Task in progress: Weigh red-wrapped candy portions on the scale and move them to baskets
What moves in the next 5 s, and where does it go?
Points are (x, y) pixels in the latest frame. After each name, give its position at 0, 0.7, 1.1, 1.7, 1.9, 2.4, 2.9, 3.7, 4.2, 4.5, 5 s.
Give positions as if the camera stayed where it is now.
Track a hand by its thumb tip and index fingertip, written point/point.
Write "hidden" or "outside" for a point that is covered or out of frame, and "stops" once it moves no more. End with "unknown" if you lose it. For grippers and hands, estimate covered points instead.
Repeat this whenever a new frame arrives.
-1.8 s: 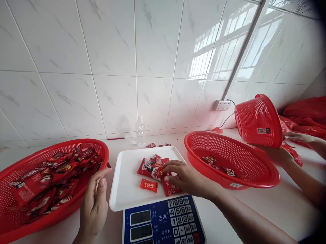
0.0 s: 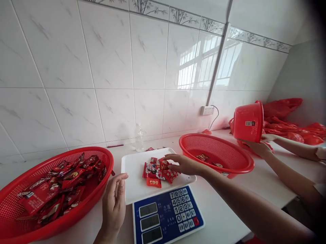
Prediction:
large red snack packet: (171, 176) (171, 176) (171, 176) (172, 175) (175, 177) (171, 181) (154, 199) (165, 207) (173, 176) (195, 150) hidden
small red square candy packet: (163, 162) (163, 162) (163, 162) (163, 162) (163, 162) (163, 162) (163, 162) (163, 162) (163, 162) (163, 162) (177, 155)
left hand: (124, 181)/(127, 177) (128, 182)/(130, 179) (130, 182)/(133, 178) (129, 183)/(133, 179) (130, 183)/(134, 180) (131, 184)/(136, 179) (157, 203)/(156, 194) (162, 210)/(161, 204) (152, 201)/(155, 196) (150, 198)/(154, 196) (146, 197)/(151, 197)
right hand: (168, 168)/(161, 161) (158, 156)/(158, 159) (157, 171)/(151, 161) (170, 184)/(156, 169) (177, 176)/(170, 169) (176, 174)/(173, 178) (166, 197)/(161, 194) (169, 204)/(165, 208) (175, 170)/(180, 176) (195, 150)/(195, 147) (165, 166)/(160, 164)

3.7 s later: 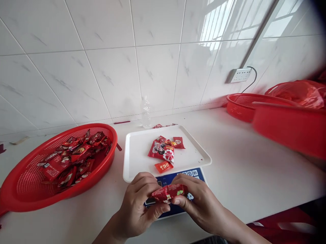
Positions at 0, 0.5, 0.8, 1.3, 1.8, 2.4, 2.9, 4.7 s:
large red snack packet: (169, 193) (183, 156) (215, 128) hidden hidden hidden hidden hidden
red flower-print candy packet: (161, 151) (161, 151) (161, 151) (161, 151) (161, 151) (152, 152) (184, 128) hidden
small red square candy packet: (178, 142) (178, 142) (178, 142) (194, 134) (208, 126) hidden hidden hidden
left hand: (165, 201)/(164, 193) (154, 187)/(158, 183) (152, 185)/(156, 182) (147, 184)/(153, 183) (145, 182)/(153, 183) (144, 180)/(152, 184) (144, 180)/(152, 185) (99, 177)/(101, 171)
right hand: (174, 199)/(169, 196) (185, 152)/(190, 158) (216, 129)/(216, 125) (173, 146)/(167, 143) (201, 125)/(200, 124) (152, 164)/(146, 151) (181, 132)/(179, 127) (194, 155)/(189, 151)

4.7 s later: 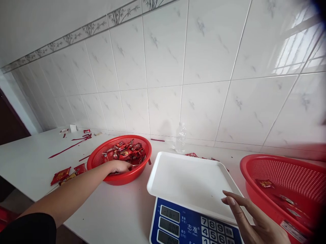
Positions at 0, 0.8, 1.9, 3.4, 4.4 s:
red candy packet with white label: hidden (181, 162) (190, 195) stops
left hand: (131, 176)/(133, 172) (186, 173)/(186, 165) (152, 156)/(151, 158) unknown
right hand: (226, 201)/(222, 195) (233, 197)/(224, 193) (221, 199)/(214, 190) (220, 199)/(215, 193) (220, 201)/(215, 197)

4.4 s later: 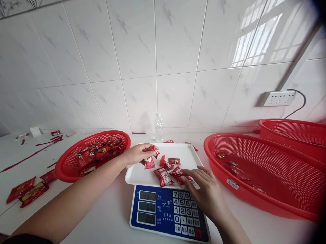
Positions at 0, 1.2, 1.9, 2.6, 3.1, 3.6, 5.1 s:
red candy packet with white label: (164, 177) (176, 178) (172, 171) stops
red candy packet with round white logo: (148, 161) hidden (160, 168) (158, 164) stops
small red wrapped candy: hidden hidden hidden (178, 180) (178, 186) (175, 190) (177, 189)
left hand: (157, 152)/(157, 152) (174, 172)/(171, 152) (156, 162)/(159, 159) (180, 181)/(177, 182) (172, 185)/(174, 189) (178, 196)/(177, 189) (175, 192)/(176, 187)
right hand: (184, 175)/(182, 173) (186, 174)/(182, 167) (176, 187)/(174, 184) (186, 183)/(181, 187) (183, 191)/(177, 184) (181, 194)/(176, 189) (182, 194)/(179, 188)

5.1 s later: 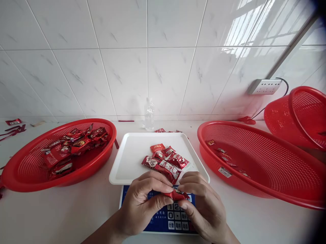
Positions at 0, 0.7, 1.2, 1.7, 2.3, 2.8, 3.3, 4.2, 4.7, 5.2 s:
red candy packet with round white logo: (151, 163) (151, 163) (151, 163) (151, 163) (151, 163) (151, 163) (153, 166) (156, 171) (156, 178) (157, 175)
left hand: (173, 199)/(175, 194) (172, 202)/(177, 196) (146, 166)/(149, 163) (154, 172)/(154, 178) (156, 173)/(158, 176) (158, 173)/(158, 167) (159, 175)/(156, 165) (148, 175)/(158, 157) (178, 159)/(169, 145) (179, 175)/(178, 150)
right hand: (183, 201)/(178, 193) (186, 200)/(178, 196) (169, 181)/(166, 172) (173, 175)/(170, 174) (178, 171)/(174, 165) (171, 174)/(167, 170) (175, 172)/(172, 165) (203, 157)/(189, 155) (199, 159)/(183, 159) (199, 159)/(185, 164)

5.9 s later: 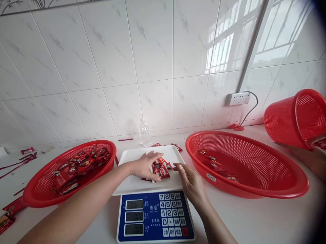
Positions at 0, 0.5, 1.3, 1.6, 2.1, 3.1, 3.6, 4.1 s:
red candy packet with round white logo: (148, 179) (150, 180) (153, 182) (139, 183) (153, 179) (145, 179) (144, 176) (144, 176)
small orange-red candy packet: (161, 161) (169, 158) (170, 162) (163, 162) (163, 162) (163, 162) (163, 162) hidden
left hand: (163, 180)/(165, 156) (170, 178)/(171, 162) (170, 179)/(174, 163) (154, 183)/(157, 156) (166, 170)/(161, 154) (157, 176)/(152, 154) (122, 164)/(125, 156) (108, 183)/(112, 172)
right hand: (178, 164)/(171, 169) (177, 165)/(171, 167) (180, 164)/(175, 162) (179, 164)/(174, 162) (178, 165)/(173, 163) (177, 165)/(173, 164) (173, 169)/(172, 165) (161, 172)/(154, 167)

